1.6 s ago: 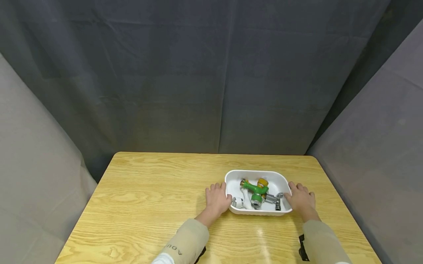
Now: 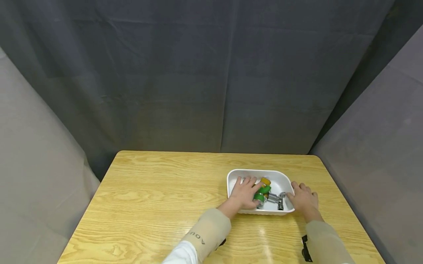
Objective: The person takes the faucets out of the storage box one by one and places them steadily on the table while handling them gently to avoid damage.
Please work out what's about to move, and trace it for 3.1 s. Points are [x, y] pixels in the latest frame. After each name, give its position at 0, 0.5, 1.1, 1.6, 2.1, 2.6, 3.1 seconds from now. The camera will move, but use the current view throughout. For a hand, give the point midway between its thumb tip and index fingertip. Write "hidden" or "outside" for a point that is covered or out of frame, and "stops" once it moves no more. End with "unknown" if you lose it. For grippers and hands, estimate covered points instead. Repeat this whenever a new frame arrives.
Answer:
green faucet: [260, 192] [260, 192] [261, 192] [261, 192] [260, 191] [258, 189] [255, 181]

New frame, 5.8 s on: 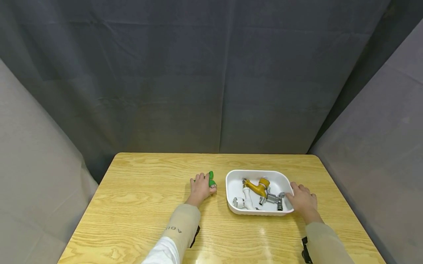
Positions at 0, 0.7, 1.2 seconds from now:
left hand: [218, 180] [226, 173] [239, 174]

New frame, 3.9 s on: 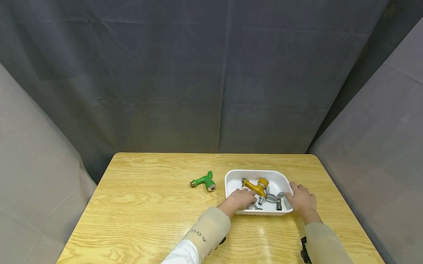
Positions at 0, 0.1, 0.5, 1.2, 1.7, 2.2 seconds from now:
white faucet: [252, 206] [252, 206] [252, 205] [246, 183] [243, 175] [224, 168]
left hand: [255, 203] [256, 203] [257, 201] [258, 192] [253, 182] [236, 176]

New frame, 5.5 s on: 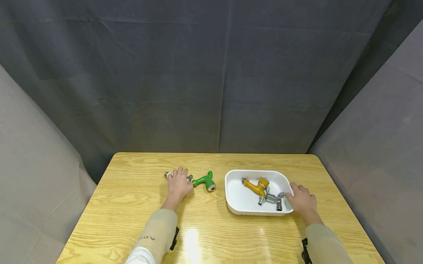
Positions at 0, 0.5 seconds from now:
left hand: [195, 174] [210, 167]

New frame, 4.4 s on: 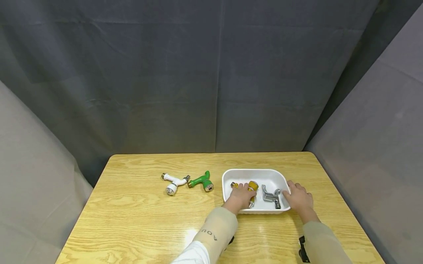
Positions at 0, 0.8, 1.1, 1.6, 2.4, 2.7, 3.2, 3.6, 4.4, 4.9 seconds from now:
yellow faucet: [250, 190] [251, 188] [252, 184] [249, 179] [239, 180] [230, 182] [215, 189] [209, 197] stops
left hand: [257, 198] [261, 197] [262, 194] [258, 190] [249, 191] [241, 194] [228, 200] [220, 206] [216, 209] [216, 209]

